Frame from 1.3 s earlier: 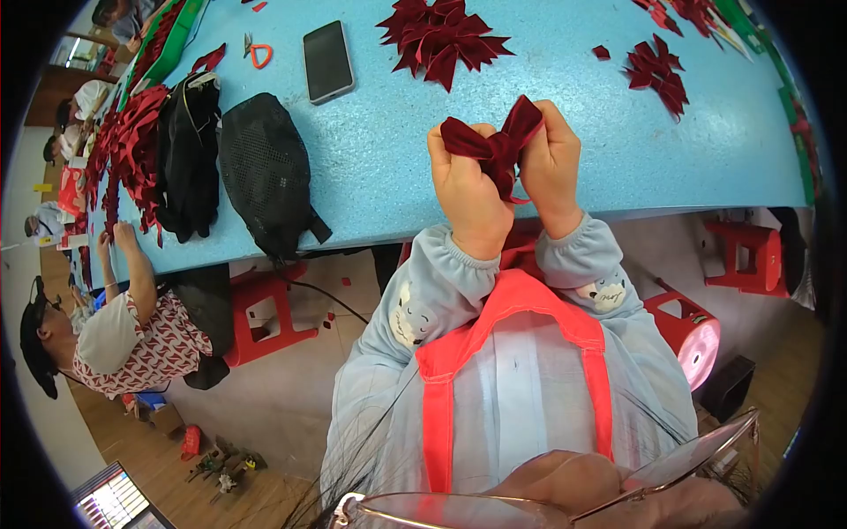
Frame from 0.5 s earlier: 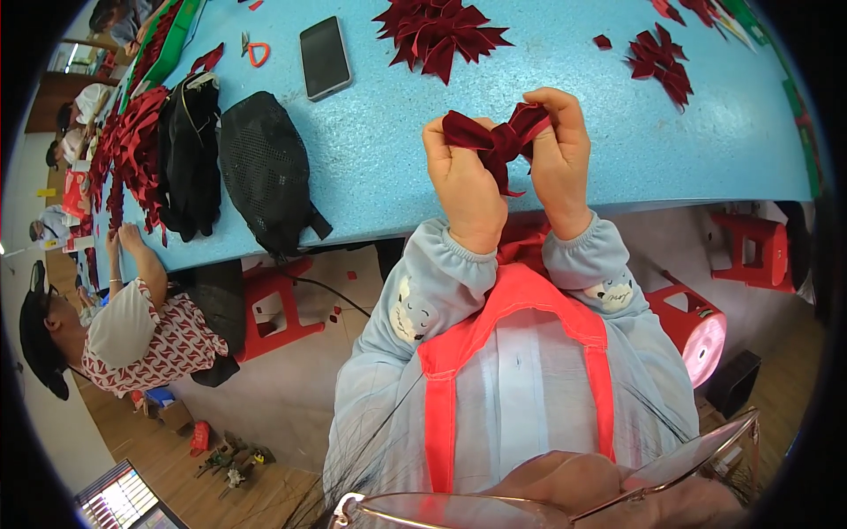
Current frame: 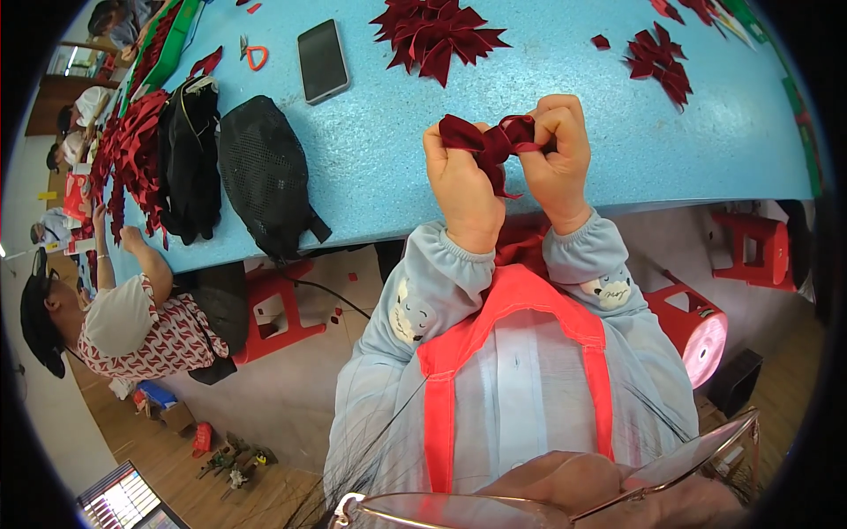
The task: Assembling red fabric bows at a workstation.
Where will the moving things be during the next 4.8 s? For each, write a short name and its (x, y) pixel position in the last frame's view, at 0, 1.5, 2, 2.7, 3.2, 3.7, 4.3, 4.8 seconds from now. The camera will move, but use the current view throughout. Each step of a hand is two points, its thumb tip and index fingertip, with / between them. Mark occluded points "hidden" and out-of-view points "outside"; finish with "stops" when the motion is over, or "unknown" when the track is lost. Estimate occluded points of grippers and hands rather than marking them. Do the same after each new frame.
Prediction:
dark red velvet bow: (495, 143) (492, 143) (500, 147) (514, 150) (507, 149) (506, 143) (487, 136) (494, 137)
left hand: (460, 126)/(462, 128) (502, 162)/(481, 135) (502, 158)/(487, 135) (519, 175)/(486, 125) (504, 155)/(497, 143) (504, 148)/(501, 140) (477, 140)/(487, 130) (480, 143)/(488, 134)
right hand: (527, 135)/(540, 135) (533, 133)/(526, 104) (542, 135)/(517, 117) (524, 146)/(520, 127) (524, 136)/(518, 112) (526, 139)/(520, 124) (538, 146)/(531, 133) (545, 142)/(537, 130)

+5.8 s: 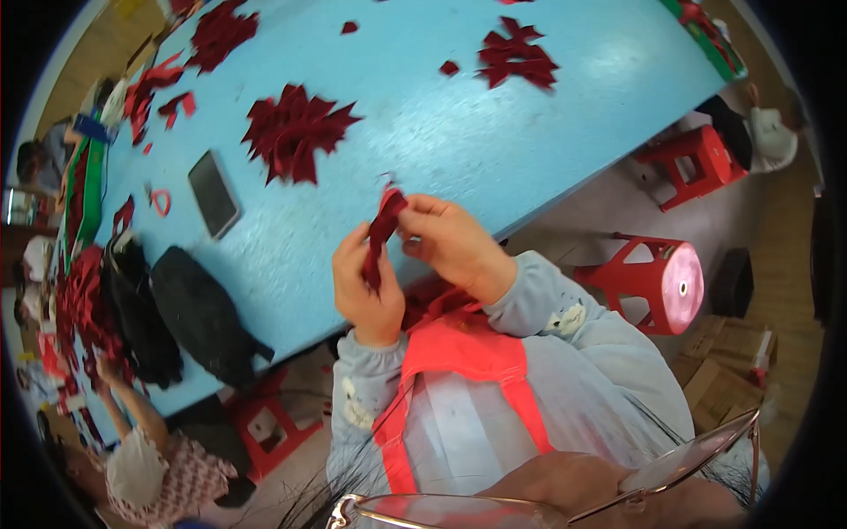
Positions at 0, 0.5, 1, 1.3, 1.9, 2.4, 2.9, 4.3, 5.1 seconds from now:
dark red velvet bow: (384, 225) (390, 215) (391, 217) (394, 219) (398, 223) (392, 221) (415, 212) (420, 250) (426, 256)
left hand: (391, 247)/(379, 233) (382, 230)/(379, 226) (387, 229)/(383, 219) (394, 236)/(395, 221) (379, 233)/(391, 236) (384, 236)/(392, 231) (375, 236)/(391, 220) (386, 243)/(405, 234) (389, 250)/(415, 244)
right hand: (406, 212)/(394, 210) (418, 210)/(412, 201) (412, 215)/(402, 195) (417, 208)/(405, 187) (435, 208)/(439, 195) (420, 194)/(428, 178) (436, 185)/(427, 177) (428, 223)/(431, 222) (434, 216)/(439, 221)

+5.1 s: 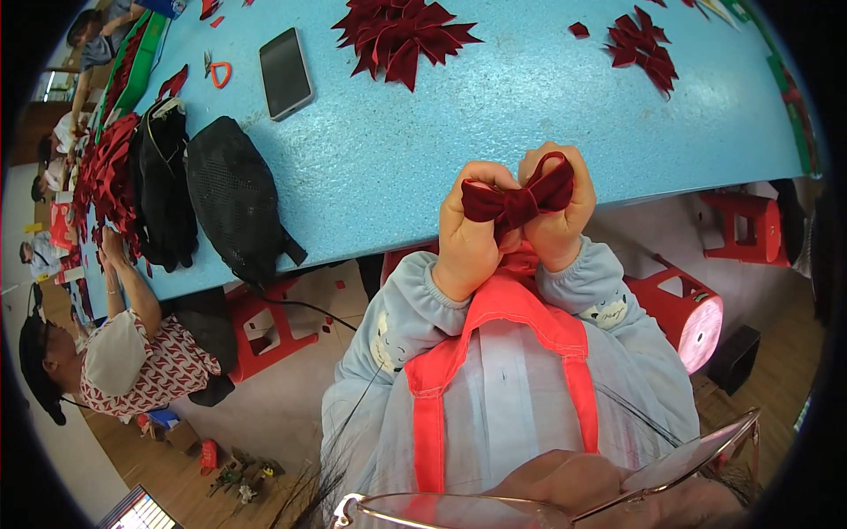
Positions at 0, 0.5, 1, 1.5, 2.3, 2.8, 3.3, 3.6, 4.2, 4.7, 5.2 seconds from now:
dark red velvet bow: (519, 204) (518, 209) (516, 209) (496, 185) (501, 164) (485, 154) (482, 140) (491, 162) (488, 139) (496, 146) (486, 181)
left hand: (484, 185)/(510, 187) (479, 184)/(507, 193) (479, 184)/(507, 197) (462, 162)/(490, 175) (473, 147)/(484, 151) (459, 143)/(468, 143) (462, 141)/(463, 125) (467, 152)/(465, 126) (471, 142)/(468, 144) (479, 174)/(485, 164) (477, 204)/(491, 194)
right hand: (541, 165)/(541, 172) (548, 162)/(543, 172) (527, 170)/(543, 165) (521, 151)/(526, 144) (533, 146)/(549, 150) (527, 144)/(546, 151) (518, 132)/(519, 104) (514, 145)/(513, 127) (522, 139)/(526, 129) (524, 145)/(522, 140) (512, 172)/(507, 156)

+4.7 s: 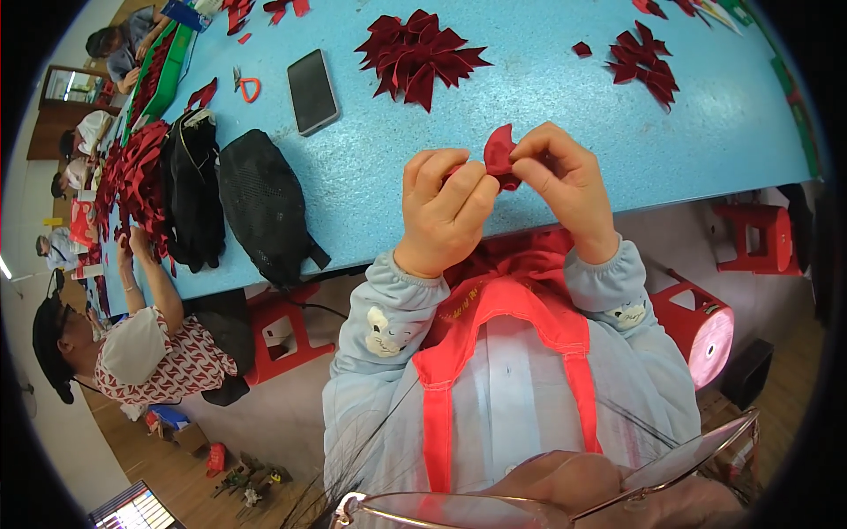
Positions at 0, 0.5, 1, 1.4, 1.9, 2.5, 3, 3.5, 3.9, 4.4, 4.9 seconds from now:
dark red velvet bow: (499, 161) (491, 193) (478, 203) (446, 199) (491, 215) (506, 179) (489, 170) (484, 170) (482, 178) (491, 158) (508, 175)
left hand: (485, 187)/(489, 178) (484, 214)/(495, 204) (483, 226)/(496, 219) (484, 224)/(488, 221) (481, 191)/(483, 191) (484, 169)/(480, 170) (473, 156)/(476, 161) (467, 152)/(470, 159) (463, 155)/(460, 157) (447, 164)/(449, 161) (493, 191)/(497, 185)
right hand: (524, 160)/(523, 156) (515, 185)/(509, 170) (512, 209)/(512, 203) (514, 214)/(511, 207) (509, 214)/(514, 200) (516, 176)/(512, 152) (511, 179)/(508, 157) (519, 177)/(514, 162) (529, 166)/(521, 161) (514, 150)/(511, 148) (532, 174)/(527, 157)

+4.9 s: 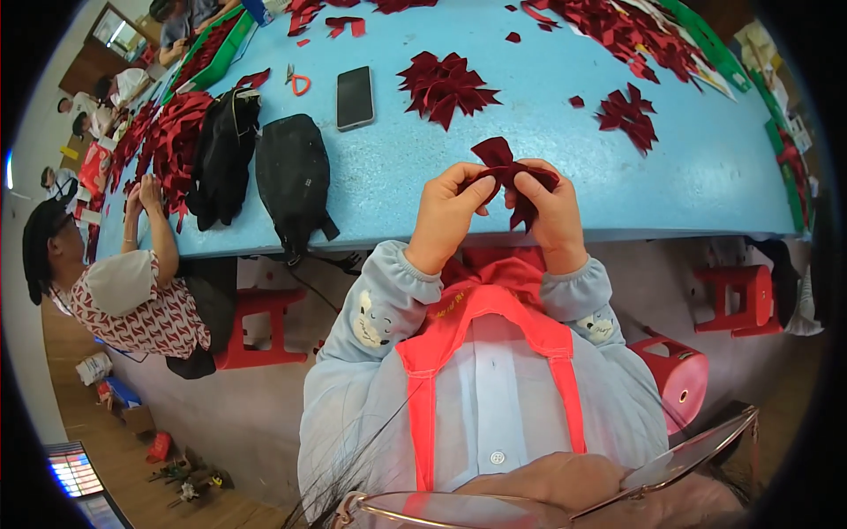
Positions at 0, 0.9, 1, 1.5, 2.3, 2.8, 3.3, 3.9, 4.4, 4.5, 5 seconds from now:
dark red velvet bow: (507, 175) (501, 191) (515, 194) (542, 180) (511, 161) (525, 159) (526, 164) (524, 153) (527, 167) (525, 164) (524, 153)
left hand: (494, 182)/(498, 181) (494, 190)/(494, 171) (507, 186)/(506, 166) (528, 172)/(531, 147) (502, 153)/(507, 151) (521, 162)/(515, 156) (516, 170)/(520, 171) (512, 156)/(517, 161) (521, 162)/(521, 167) (518, 158)/(518, 163) (518, 157)/(514, 149)
right hand: (525, 177)/(522, 166) (521, 192)/(518, 179) (530, 195)/(526, 183) (557, 185)/(554, 173) (529, 145)/(520, 145) (535, 149)/(529, 146) (533, 149)/(526, 146) (543, 156)/(535, 142) (544, 151)/(537, 150) (552, 147)/(543, 145) (550, 151)/(541, 140)

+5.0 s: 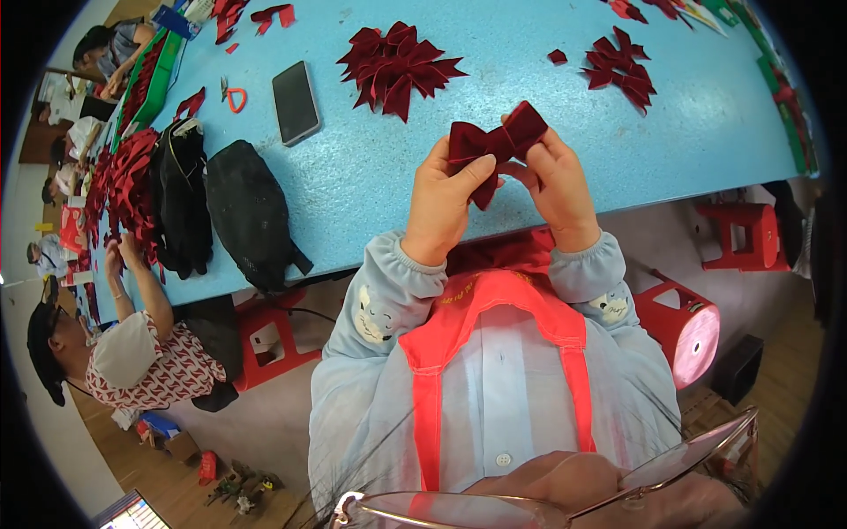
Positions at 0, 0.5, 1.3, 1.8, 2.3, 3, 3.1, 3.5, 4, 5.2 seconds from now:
dark red velvet bow: (498, 144) (497, 150) (490, 146) (482, 145) (487, 148) (509, 147) (510, 147) (494, 152) (511, 160) (486, 154)
left hand: (491, 153)/(485, 139) (495, 162)/(482, 147) (476, 153)/(481, 148) (481, 143)/(482, 145) (485, 141)/(488, 143) (492, 157)/(501, 162) (499, 165)/(508, 170) (495, 165)/(497, 164) (495, 165)/(499, 168) (488, 169)/(485, 155)
right hand: (529, 137)/(516, 121) (513, 141)/(506, 132) (518, 151)/(503, 147) (511, 161)/(497, 166) (506, 162)/(502, 148) (521, 140)/(516, 137) (520, 138)/(516, 135) (511, 142)/(501, 134) (515, 135)/(507, 131) (506, 161)/(497, 133)

